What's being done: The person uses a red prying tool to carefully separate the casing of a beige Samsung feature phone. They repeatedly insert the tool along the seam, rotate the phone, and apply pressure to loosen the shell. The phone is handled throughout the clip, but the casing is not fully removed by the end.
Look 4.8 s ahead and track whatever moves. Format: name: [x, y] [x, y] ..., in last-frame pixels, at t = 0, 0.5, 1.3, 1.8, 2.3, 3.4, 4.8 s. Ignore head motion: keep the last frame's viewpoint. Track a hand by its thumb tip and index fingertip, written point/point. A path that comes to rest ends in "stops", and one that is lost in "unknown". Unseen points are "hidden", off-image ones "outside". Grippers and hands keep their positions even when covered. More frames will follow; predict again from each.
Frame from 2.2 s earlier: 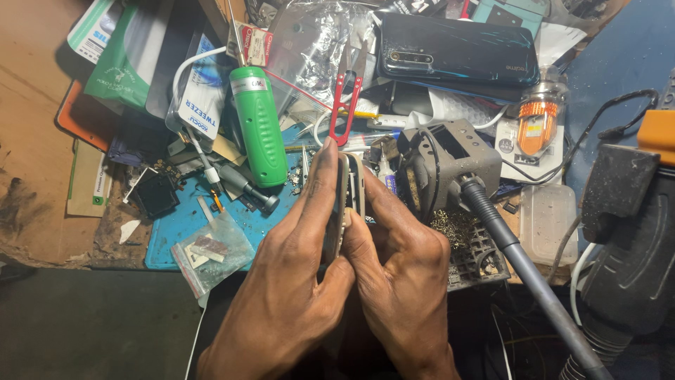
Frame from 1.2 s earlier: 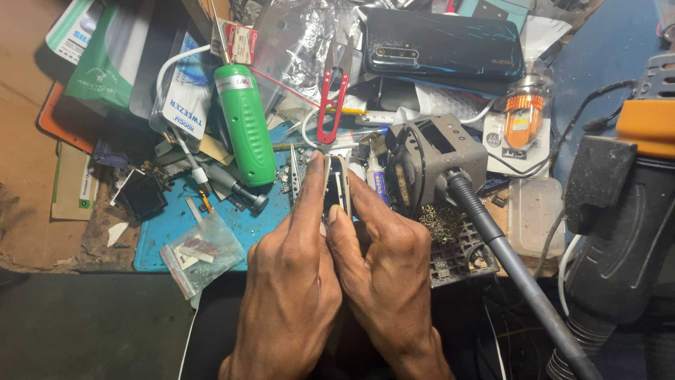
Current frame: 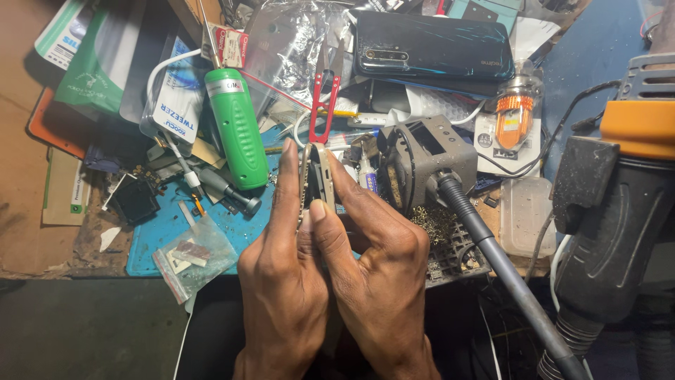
beige feature phone: [315, 195] [320, 193] [325, 199] [328, 200] [326, 201] [296, 214] [289, 215]
left hand: [312, 208]/[283, 148] [320, 209]/[302, 164] [320, 215]/[305, 175] [315, 218]/[306, 179] [340, 241]/[308, 155] [283, 204]/[297, 150] [278, 203]/[279, 150]
right hand: [317, 207]/[327, 155] [317, 200]/[338, 150] [330, 195]/[330, 163] [324, 195]/[326, 167] [344, 185]/[346, 143] [321, 194]/[312, 167] [276, 241]/[299, 166]

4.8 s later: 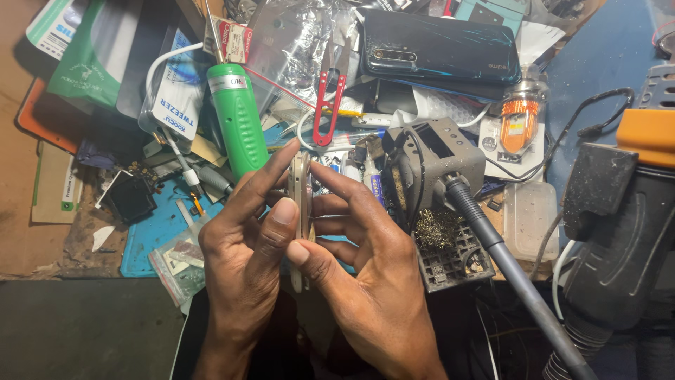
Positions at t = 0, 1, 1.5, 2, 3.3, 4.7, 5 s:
beige feature phone: [301, 216] [323, 209] [328, 207] [328, 208] [315, 218] [285, 217] [288, 215]
left hand: [290, 204]/[290, 149] [306, 210]/[308, 146] [311, 212]/[312, 147] [311, 213]/[314, 150] [305, 223]/[301, 153] [292, 207]/[276, 159] [293, 205]/[277, 158]
right hand: [288, 243]/[311, 167] [313, 229]/[334, 161] [318, 228]/[338, 160] [319, 230]/[339, 162] [304, 249]/[324, 171] [282, 243]/[301, 176] [282, 240]/[301, 175]

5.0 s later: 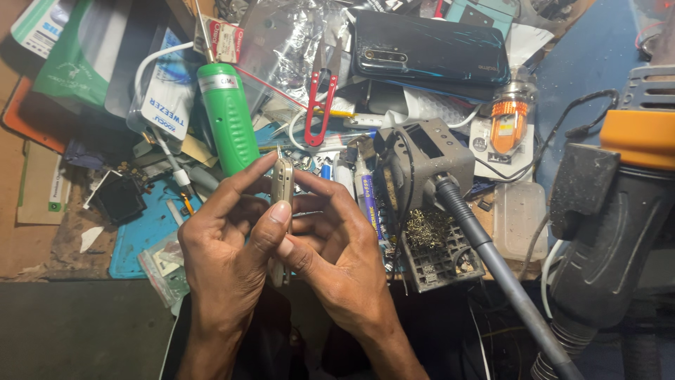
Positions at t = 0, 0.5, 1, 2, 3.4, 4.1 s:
beige feature phone: [281, 216] [286, 221] [279, 222] [255, 209] [264, 216] [267, 217]
left hand: [285, 206]/[269, 160] [286, 222]/[275, 162] [283, 216]/[275, 160] [259, 217]/[244, 169] [273, 218]/[253, 182] [270, 225]/[256, 188]
right hand: [275, 241]/[294, 177] [279, 247]/[299, 178] [279, 243]/[291, 176] [250, 245]/[279, 160] [263, 248]/[284, 164] [264, 256]/[289, 169]

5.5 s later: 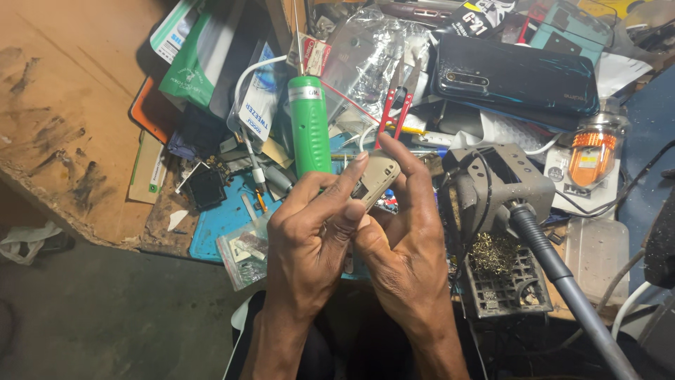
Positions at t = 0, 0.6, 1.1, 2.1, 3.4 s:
beige feature phone: [363, 190] [363, 196] [352, 203] [357, 208] [371, 208]
left hand: [364, 203]/[362, 155] [351, 205]/[358, 168] [359, 230]/[353, 173] [358, 215]/[360, 183] [372, 218]/[367, 183]
right hand: [353, 220]/[384, 140] [357, 209]/[379, 156] [359, 223]/[372, 154] [359, 225]/[366, 163] [364, 233]/[374, 170]

